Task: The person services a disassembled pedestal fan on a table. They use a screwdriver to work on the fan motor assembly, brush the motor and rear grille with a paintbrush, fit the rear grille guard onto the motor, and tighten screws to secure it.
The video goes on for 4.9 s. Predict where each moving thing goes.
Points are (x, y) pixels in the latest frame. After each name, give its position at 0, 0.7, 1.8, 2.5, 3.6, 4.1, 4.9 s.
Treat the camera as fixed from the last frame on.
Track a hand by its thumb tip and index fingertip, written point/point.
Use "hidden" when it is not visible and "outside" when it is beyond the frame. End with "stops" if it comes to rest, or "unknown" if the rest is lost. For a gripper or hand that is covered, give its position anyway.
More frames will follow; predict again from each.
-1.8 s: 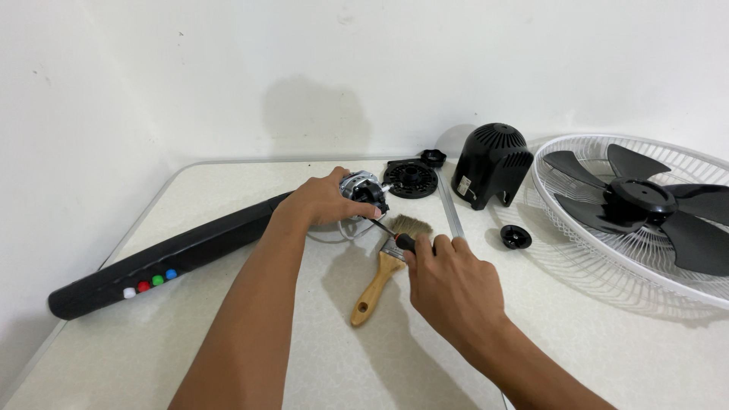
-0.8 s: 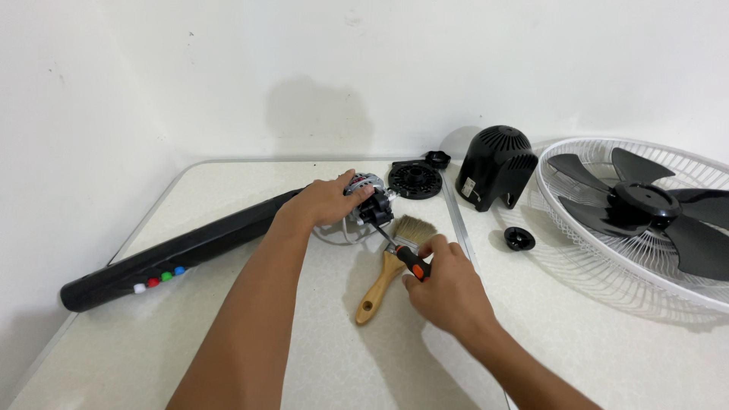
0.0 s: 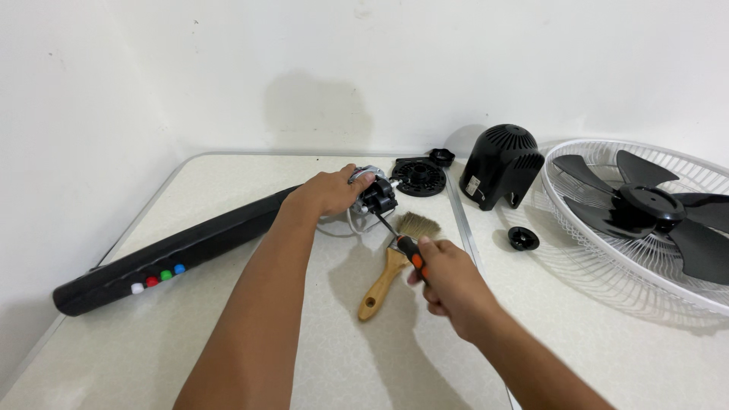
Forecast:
black and orange screwdriver: (408, 246) (404, 248) (415, 242) (413, 238) (411, 242) (419, 243) (424, 240)
right hand: (416, 245)/(415, 255) (395, 265)/(420, 252) (430, 241)/(427, 259) (424, 234)/(427, 255) (417, 266)/(422, 239) (427, 266)/(429, 241) (435, 262)/(435, 234)

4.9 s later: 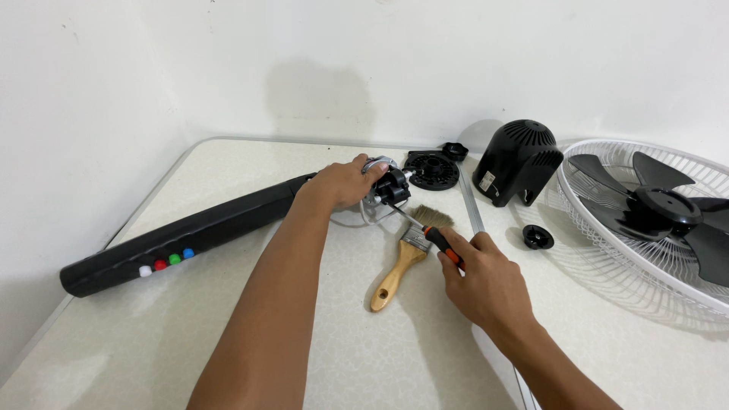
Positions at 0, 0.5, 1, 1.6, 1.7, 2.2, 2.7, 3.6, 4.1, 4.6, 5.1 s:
black and orange screwdriver: (433, 235) (423, 232) (432, 236) (431, 232) (430, 234) (430, 237) (419, 247) (432, 237) (432, 236) (434, 231) (432, 227)
right hand: (443, 257)/(444, 229) (426, 248)/(446, 244) (441, 258)/(456, 241) (438, 255)/(454, 244) (436, 254)/(447, 244) (438, 263)/(453, 248) (426, 269)/(430, 266) (436, 260)/(447, 245) (443, 258)/(451, 243) (449, 253)/(473, 221) (460, 240)/(478, 235)

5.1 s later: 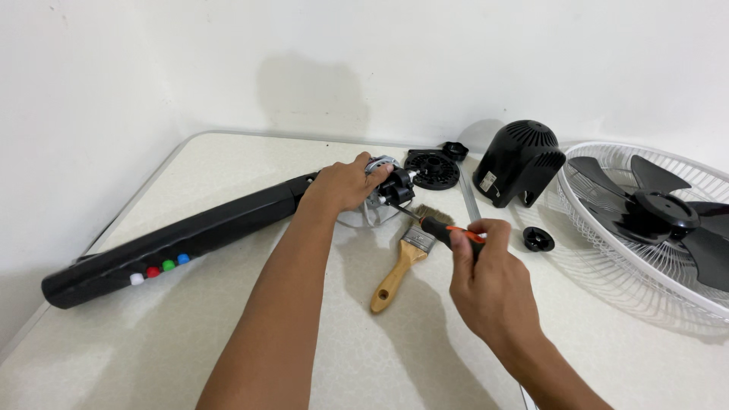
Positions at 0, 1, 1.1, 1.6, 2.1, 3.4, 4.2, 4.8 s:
right hand: (459, 241)/(477, 236) (444, 253)/(477, 211) (445, 254)/(479, 218) (447, 250)/(484, 207) (449, 247)/(482, 215) (445, 253)/(479, 240) (438, 227)/(445, 258) (443, 237)/(447, 246)

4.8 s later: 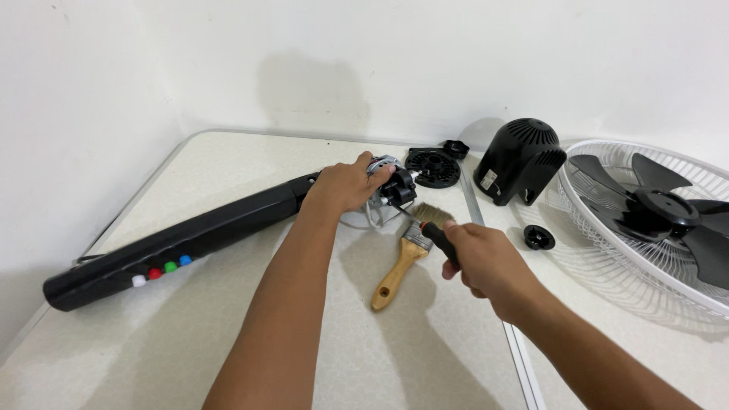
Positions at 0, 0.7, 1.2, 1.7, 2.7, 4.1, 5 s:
right hand: (444, 235)/(448, 244) (444, 230)/(444, 246) (445, 254)/(456, 243) (445, 263)/(457, 237) (447, 243)/(450, 242) (436, 248)/(450, 267) (436, 247)/(435, 254)

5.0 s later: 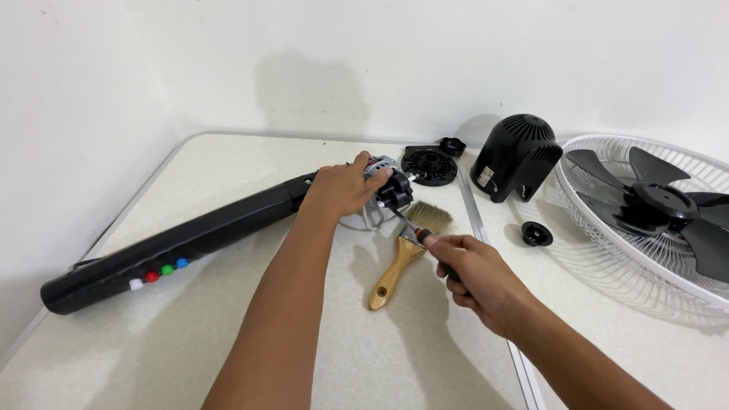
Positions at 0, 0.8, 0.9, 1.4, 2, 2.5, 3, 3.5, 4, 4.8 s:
black and orange screwdriver: (423, 237) (418, 235) (415, 238) (423, 242) (416, 242) (418, 249) (416, 222) (415, 226) (407, 215) (404, 222)
left hand: (388, 171)/(363, 159) (388, 172)/(365, 160) (388, 173)/(364, 161) (386, 176)/(364, 161) (386, 176)/(364, 161) (374, 166)/(361, 157) (373, 172)/(364, 161) stops
right hand: (435, 245)/(434, 252) (432, 261)/(421, 229) (426, 259)/(421, 230) (435, 238)/(424, 247) (418, 255)/(419, 239) (426, 264)/(422, 250) (425, 240)/(419, 215) (421, 242)/(416, 215) (430, 252)/(409, 218) (413, 251)/(416, 220)

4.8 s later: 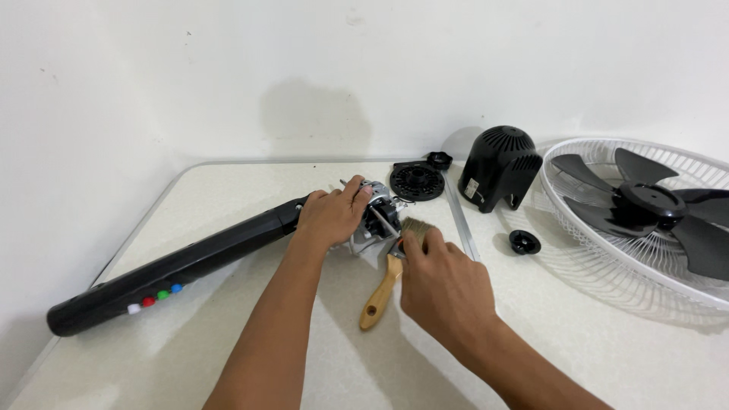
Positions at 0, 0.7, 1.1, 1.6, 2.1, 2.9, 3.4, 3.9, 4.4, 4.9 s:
black and orange screwdriver: (398, 237) (394, 241) (406, 244) (420, 204) (416, 213) (413, 216) (410, 216) (428, 234) stops
silver fan motor on black pole: (375, 207) (375, 209) (375, 209) (368, 218) (370, 223) (369, 222) (369, 222) (369, 214) (365, 210) (363, 210)
left hand: (366, 189)/(359, 181) (367, 191)/(359, 183) (365, 191)/(359, 183) (334, 186)/(323, 208) (350, 195)/(347, 199) (343, 170)/(324, 194) (355, 163)/(341, 170) (388, 232)/(357, 191) (385, 244)/(349, 191) (369, 252)/(346, 191)
right hand: (408, 265)/(409, 234) (400, 244)/(392, 266) (411, 238)/(403, 259) (417, 207)/(413, 209) (412, 218)/(410, 214) (408, 222)/(407, 219) (405, 220)/(404, 218) (429, 249)/(438, 219) (435, 261)/(439, 235) (462, 239)/(477, 218)

